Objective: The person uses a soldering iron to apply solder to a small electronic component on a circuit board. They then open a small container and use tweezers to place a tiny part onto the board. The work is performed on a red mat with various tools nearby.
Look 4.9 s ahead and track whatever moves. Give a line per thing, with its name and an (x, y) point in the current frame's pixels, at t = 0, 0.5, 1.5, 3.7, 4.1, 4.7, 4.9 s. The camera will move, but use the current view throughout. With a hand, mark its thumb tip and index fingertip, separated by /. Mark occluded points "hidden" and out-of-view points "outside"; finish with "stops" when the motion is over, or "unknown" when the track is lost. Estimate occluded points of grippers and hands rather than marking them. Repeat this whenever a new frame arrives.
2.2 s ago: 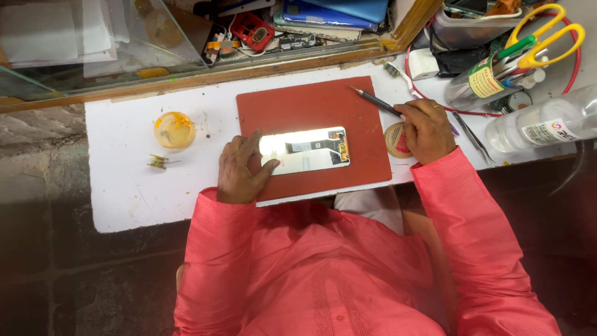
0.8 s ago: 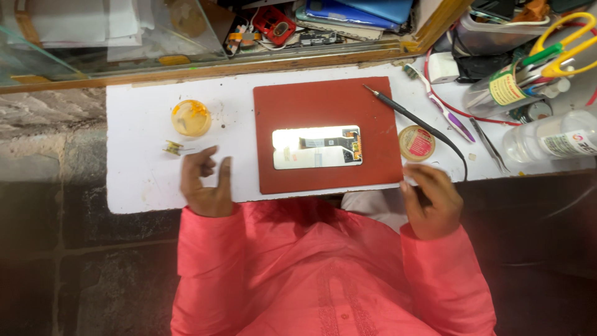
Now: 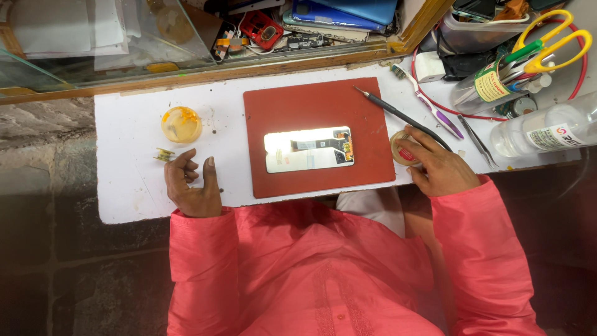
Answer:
round tin with red label: (408, 147) (403, 157) (302, 89) stops
small blue-labelled solder paste jar: hidden hidden hidden hidden (508, 1) (309, 217) (307, 217)
small white jar lid: hidden hidden hidden hidden outside (318, 214) (318, 214)
left hand: (212, 162)/(196, 154) (217, 162)/(199, 153) (211, 161)/(205, 162) (234, 177)/(226, 175) (235, 174)/(225, 171) (313, 228)/(311, 201) (310, 219)/(306, 207)
right hand: (410, 172)/(398, 141) (400, 178)/(401, 138) (371, 202)/(365, 188) outside (519, 4)/outside (317, 226)/(313, 211) (317, 224)/(314, 208)

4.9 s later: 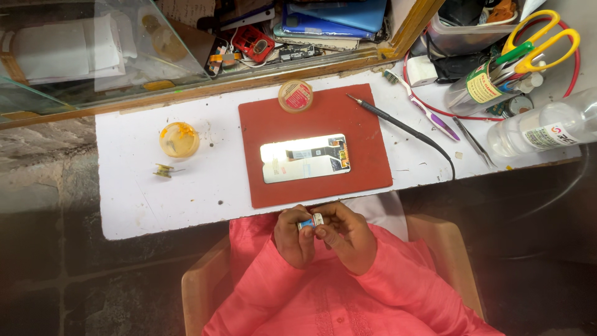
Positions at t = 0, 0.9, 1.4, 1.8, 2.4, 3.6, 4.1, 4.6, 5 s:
small blue-labelled solder paste jar: (308, 223) (318, 217) (307, 206) (208, 202) (240, 191) (226, 174) stops
small white jar lid: (318, 219) (326, 218) (334, 216) (249, 201) (210, 154) stops
left hand: (310, 225)/(306, 213) (309, 204)/(315, 211) (288, 196)/(307, 200) (216, 215)/(202, 193) (249, 202)/(231, 183) (238, 183)/(226, 161) stops
right hand: (318, 230)/(314, 214) (322, 235)/(325, 223) (330, 230)/(331, 217) (250, 213)/(248, 201) (258, 173)/(255, 163) (193, 131)/(203, 126) (194, 121)/(203, 120) (189, 127)/(201, 123) (192, 122)/(203, 122)

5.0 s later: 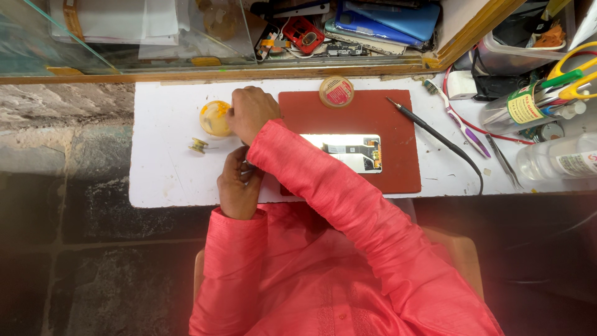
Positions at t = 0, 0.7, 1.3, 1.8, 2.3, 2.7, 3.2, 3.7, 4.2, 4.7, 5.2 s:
small blue-labelled solder paste jar: (247, 158) (244, 158) (243, 160) (246, 161) (249, 164) (321, 187) (317, 183) (319, 183) (323, 186) (325, 189) (327, 191)
thin metal blade: hidden (388, 142) (374, 152) (373, 152) (384, 161) (330, 188) (341, 185) (361, 193) (340, 193) (334, 190) hidden
left hand: (259, 169)/(251, 148) (257, 167)/(245, 148) (256, 169)/(243, 150) (257, 169)/(245, 150) (262, 170)/(249, 153) (318, 194)/(320, 171) (315, 194)/(317, 169) (315, 192)/(320, 168) (316, 196)/(324, 171) (315, 199)/(328, 176) (313, 200)/(331, 179)
right hand: (224, 104)/(234, 105) (395, 150)/(400, 145) (381, 157)/(382, 152) (381, 157)/(381, 152) (389, 164)/(392, 161) (341, 190)/(343, 189) (354, 196)/(361, 193) (374, 200)/(377, 194) (349, 201)/(349, 193) (346, 198)/(340, 188) (344, 201)/(341, 194)

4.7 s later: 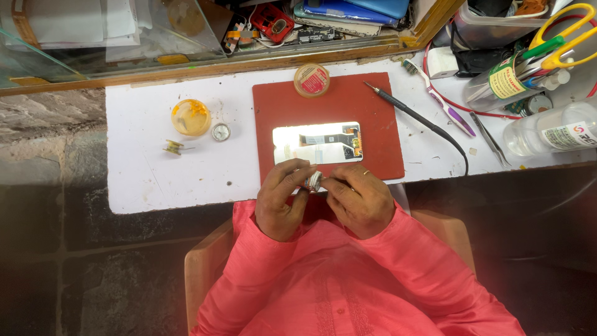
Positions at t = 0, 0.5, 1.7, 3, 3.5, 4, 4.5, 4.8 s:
small blue-labelled solder paste jar: (312, 180) (314, 182) (311, 182) (299, 174) (301, 170) (310, 176) (307, 192) (306, 196)
thin metal blade: (320, 181) hidden (323, 188) (345, 169) (358, 161) (339, 180) (328, 193) (321, 194)
left hand: (303, 190)/(313, 167) (300, 192)/(316, 169) (299, 190)/(311, 174) (294, 181)/(296, 163) (306, 179)/(298, 160) (313, 188)/(315, 160) (294, 189)/(310, 178) (288, 185)/(308, 186)
right hand: (333, 188)/(325, 178) (332, 191)/(327, 184) (336, 193)/(333, 187) (355, 176)/(353, 166) (364, 166)/(365, 160) (351, 187)/(348, 178) (344, 201)/(336, 193) (331, 205)/(324, 197)

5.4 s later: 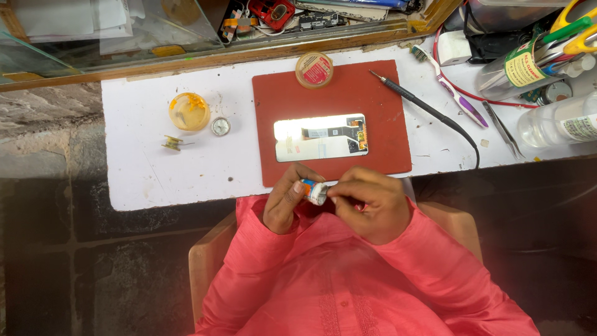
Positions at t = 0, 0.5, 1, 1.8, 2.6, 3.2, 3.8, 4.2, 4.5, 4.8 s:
small blue-labelled solder paste jar: (313, 191) (303, 173) (316, 166) (318, 159) stops
thin metal blade: (327, 189) (345, 168) (367, 144) (362, 130) stops
left hand: (298, 182)/(317, 181) (283, 166)/(303, 163) (309, 169)/(319, 157) (312, 161)/(321, 149) stops
right hand: (338, 199)/(332, 192) (361, 172)/(359, 166) (375, 149)/(377, 142) (371, 135)/(370, 126) (369, 135)/(367, 127) (372, 130)/(371, 124) (372, 126)/(371, 121) (371, 129)/(371, 123) stops

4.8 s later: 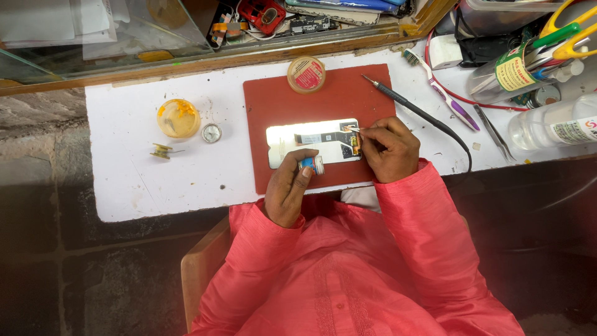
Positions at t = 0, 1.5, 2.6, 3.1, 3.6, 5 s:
black soldering iron: (393, 94) (393, 94) (387, 148) (337, 166) (400, 151) (390, 150)
small blue-labelled solder paste jar: (312, 164) (308, 163) (231, 112) stops
thin metal blade: (354, 130) (318, 159) hidden hidden hidden hidden
left hand: (306, 165)/(314, 154) (310, 176)/(311, 150) (327, 196)/(319, 172) (359, 177)/(372, 179) (359, 198)/(361, 200) (319, 165)/(302, 138)
right hand: (363, 134)/(363, 130) (335, 172)/(323, 161) (414, 169)/(420, 158) (341, 252)/(355, 244) (449, 190)/(419, 164) (381, 149)/(382, 141)

